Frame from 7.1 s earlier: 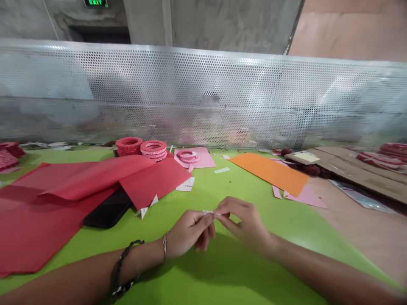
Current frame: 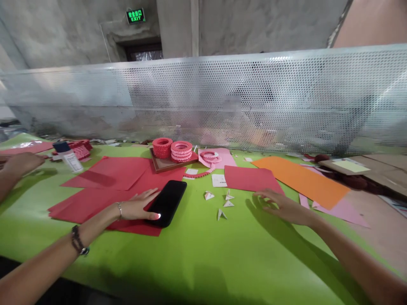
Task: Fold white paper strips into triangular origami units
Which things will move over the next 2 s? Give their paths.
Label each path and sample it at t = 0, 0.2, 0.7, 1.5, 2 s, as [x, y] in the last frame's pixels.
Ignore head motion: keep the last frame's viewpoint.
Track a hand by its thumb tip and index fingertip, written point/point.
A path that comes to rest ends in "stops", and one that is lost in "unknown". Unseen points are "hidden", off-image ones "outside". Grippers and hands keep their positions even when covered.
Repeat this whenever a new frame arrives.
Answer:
left hand: [159, 216]/[160, 190] [160, 212]/[159, 190] [159, 219]/[162, 190] [167, 221]/[161, 188] [168, 203]/[162, 183]

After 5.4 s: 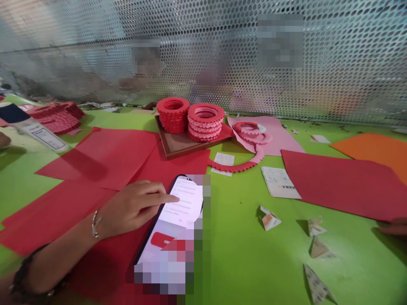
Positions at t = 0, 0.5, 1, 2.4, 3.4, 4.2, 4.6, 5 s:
white triangular origami unit: [320, 249] [320, 249] [320, 249] [320, 249] [320, 249] [320, 249] [320, 249] [308, 247]
left hand: [157, 202]/[177, 201] [169, 272]/[190, 228] [151, 268]/[176, 185] [182, 110]/[177, 111] [166, 295]/[160, 208] [294, 295]/[298, 237] [280, 244]/[282, 240] outside/[342, 269]

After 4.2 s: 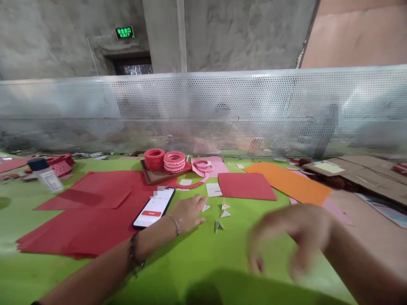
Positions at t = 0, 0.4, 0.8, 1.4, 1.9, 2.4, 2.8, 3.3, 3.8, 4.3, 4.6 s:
white triangular origami unit: [225, 213] [225, 213] [216, 209] [221, 212] [218, 210] [218, 212] [217, 218] [220, 217] [218, 213] [218, 210] [214, 211]
left hand: [203, 222]/[207, 202] [205, 211]/[207, 210] [218, 203]/[215, 204] [220, 211]/[216, 211] [215, 211]/[215, 212] [219, 213]/[213, 213] [219, 210]/[214, 219] [222, 215]/[224, 230] [222, 213]/[220, 228] [219, 209]/[222, 223] [218, 204]/[225, 219]

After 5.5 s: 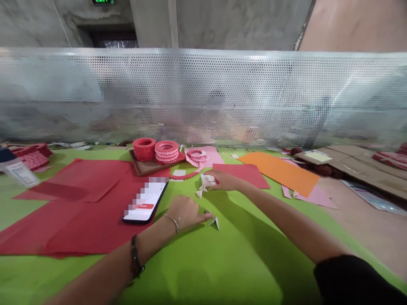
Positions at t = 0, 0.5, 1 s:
white printed paper strip: [209, 180] [209, 181] [222, 207]
left hand: [215, 214]/[191, 224] [212, 207]/[193, 217] [220, 214]/[207, 184]
right hand: [208, 185]/[203, 178] [209, 185]/[207, 181] [219, 205]/[213, 206]

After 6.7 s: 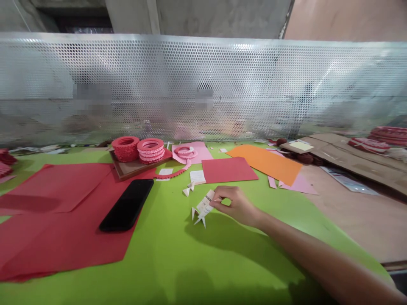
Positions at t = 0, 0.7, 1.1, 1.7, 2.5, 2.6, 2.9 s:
right hand: [210, 202]/[219, 208] [210, 201]/[218, 208] [209, 202]/[218, 208] [208, 202]/[218, 205] [207, 195]/[213, 206] [207, 195]/[213, 205] [211, 191]/[218, 208]

